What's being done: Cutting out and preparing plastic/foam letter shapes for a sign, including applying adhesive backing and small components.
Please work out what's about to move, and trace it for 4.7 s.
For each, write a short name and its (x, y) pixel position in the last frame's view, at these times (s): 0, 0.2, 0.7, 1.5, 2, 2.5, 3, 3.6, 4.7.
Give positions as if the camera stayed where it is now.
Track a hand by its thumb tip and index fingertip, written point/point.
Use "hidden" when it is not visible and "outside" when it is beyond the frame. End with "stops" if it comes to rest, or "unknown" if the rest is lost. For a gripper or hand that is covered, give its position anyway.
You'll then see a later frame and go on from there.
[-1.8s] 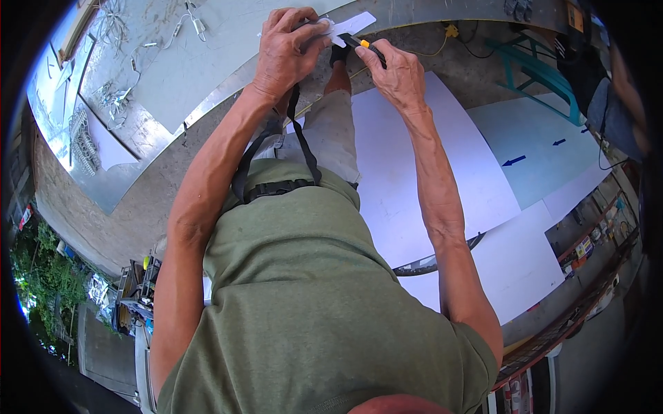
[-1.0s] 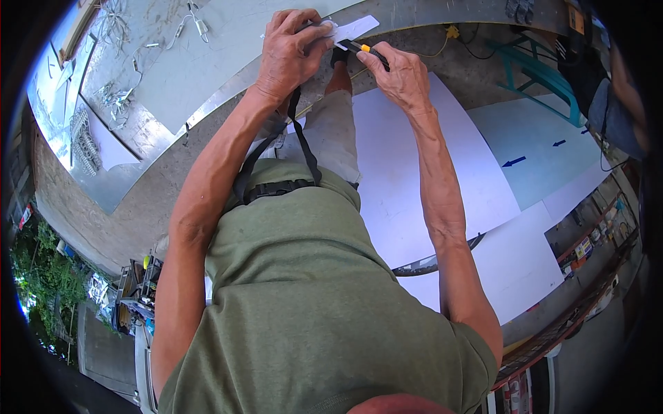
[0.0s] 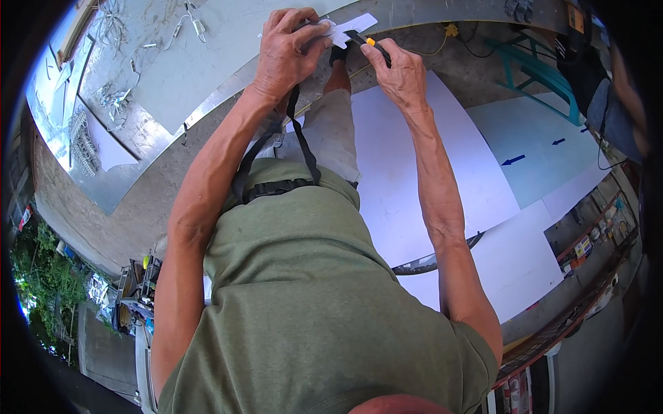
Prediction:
white cut-out letter r: (346, 29) (347, 29) (346, 28) (346, 29) (347, 29) (348, 29) (346, 29) (344, 30) (326, 48)
yellow and black utility knife: (376, 48) (373, 50) (374, 48) (382, 46) (375, 51) (374, 51) (373, 52) (403, 76) (400, 90)
left hand: (328, 41)/(331, 26) (328, 41)/(332, 26) (327, 42)/(331, 26) (327, 42)/(331, 26) (327, 42)/(331, 25) (328, 42)/(332, 25) (328, 42)/(332, 25) (327, 43)/(327, 27) (340, 28)/(357, 7)
right hand: (362, 50)/(378, 58) (361, 51)/(376, 59) (361, 50)/(377, 58) (365, 47)/(380, 54) (361, 51)/(377, 58) (361, 51)/(377, 56) (360, 53)/(376, 58) (400, 57)/(393, 64) (387, 74)/(392, 83)

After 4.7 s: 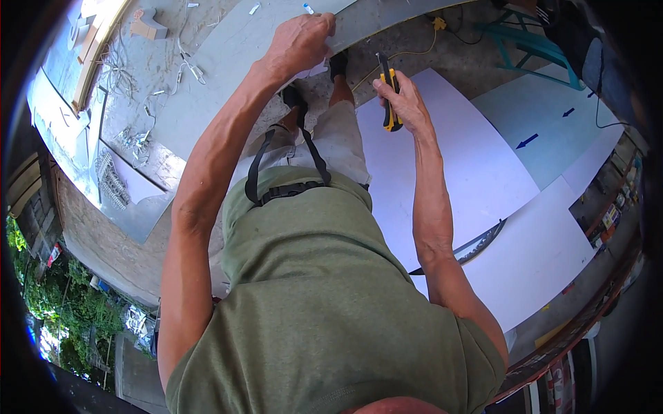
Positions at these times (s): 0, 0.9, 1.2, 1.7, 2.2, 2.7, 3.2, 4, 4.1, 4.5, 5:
white cut-out letter r: (313, 68) (336, 43) stops
yellow and black utility knife: (388, 93) (385, 64) (381, 65) (376, 62) (374, 64) (381, 69) (371, 54) (374, 53) (374, 52) (370, 55) (369, 56)
left hand: (320, 48)/(330, 25) (320, 47)/(327, 32) (326, 55)/(328, 35) (332, 63)/(329, 38) (339, 53)/(329, 32) (325, 59)/(317, 54) (327, 62)/(330, 35) stops
right hand: (371, 81)/(381, 87) (376, 55)/(376, 61) (377, 55)/(374, 58) (373, 55)/(373, 61) (370, 59)/(371, 66) (375, 68)/(375, 72) (366, 55)/(372, 56) (369, 56)/(373, 57) (370, 54)/(375, 55) (366, 56)/(372, 57) (366, 57)/(372, 58)

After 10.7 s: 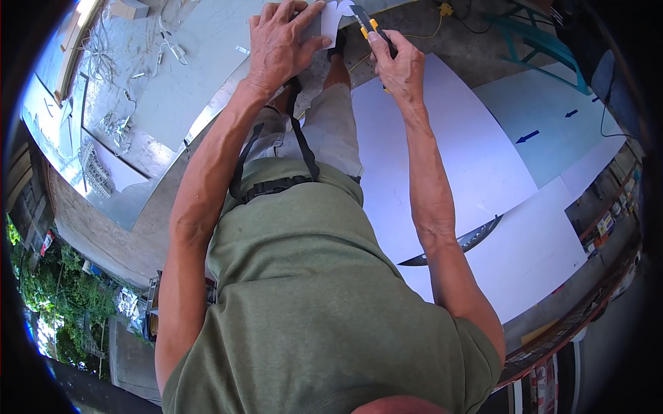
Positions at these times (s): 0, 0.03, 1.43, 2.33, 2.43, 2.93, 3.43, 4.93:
white cut-out letter r: (331, 18) (332, 17) (337, 23) (347, 15) (344, 17) (336, 14) stops
yellow and black utility knife: (377, 37) (378, 41) (406, 76) (385, 33) (385, 30) (369, 36) stops
left hand: (330, 40)/(327, 5) (331, 41)/(327, 6) (345, 37)/(330, 4) (350, 28)/(344, 5) (351, 33)/(343, 6) (328, 32)/(322, 10) stops
right hand: (373, 35)/(377, 38) (375, 35)/(377, 40) (407, 61)/(405, 69) (387, 12)/(380, 12) (389, 13)/(382, 12) (360, 36)/(371, 45) stops

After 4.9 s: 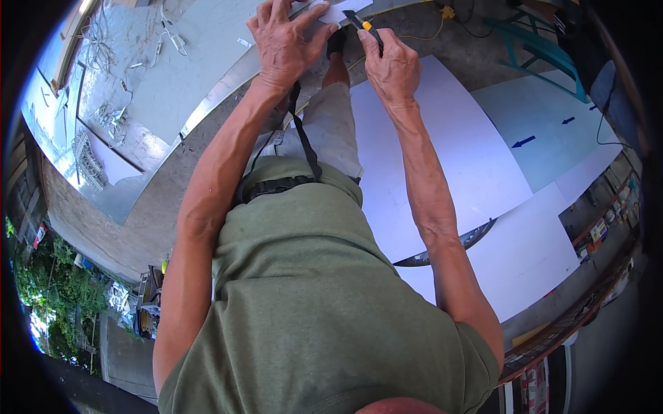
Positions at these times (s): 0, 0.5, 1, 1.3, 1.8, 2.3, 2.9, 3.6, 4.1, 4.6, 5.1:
yellow and black utility knife: (370, 32) (370, 32) (370, 33) (369, 35) (365, 34) (365, 33) (364, 35) (375, 29) (371, 32) (389, 22) (379, 25)
right hand: (360, 35)/(374, 44) (360, 35)/(375, 44) (360, 35)/(375, 46) (361, 35)/(375, 46) (357, 36)/(372, 46) (356, 38)/(373, 47) (357, 37)/(373, 47) (364, 33)/(378, 44) (360, 35)/(373, 44) (378, 22)/(390, 33) (370, 27)/(383, 39)

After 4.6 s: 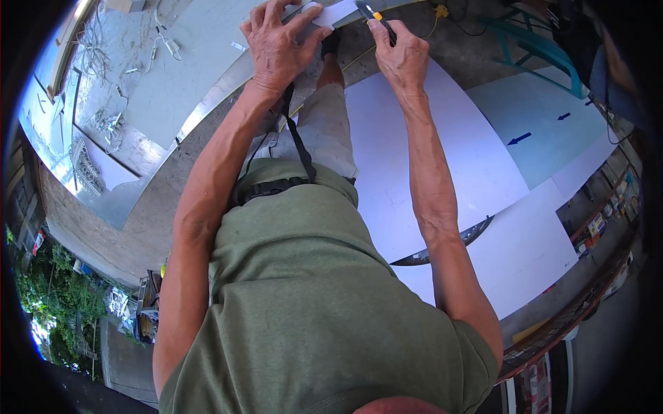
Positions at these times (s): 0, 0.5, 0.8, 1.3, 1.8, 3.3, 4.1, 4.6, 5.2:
white cut-out letter r: (331, 14) (332, 15) (330, 15) (330, 13) (329, 19) (223, 24) (211, 16) outside outside
yellow and black utility knife: (381, 23) (371, 27) (365, 30) (437, 5) outside outside stops
left hand: (328, 33)/(322, 10) (328, 33)/(322, 11) (327, 33)/(320, 10) (332, 38)/outside (323, 42)/(322, 11) (204, 55)/(208, 42) (190, 42)/(200, 37) (203, 9)/(213, 3) outside
right hand: (371, 23)/(383, 33) (363, 28)/(376, 39) (360, 30)/(374, 40) (427, 14)/(431, 6) outside (226, 31)/(227, 40) (214, 27)/(221, 35) outside/(241, 11) outside

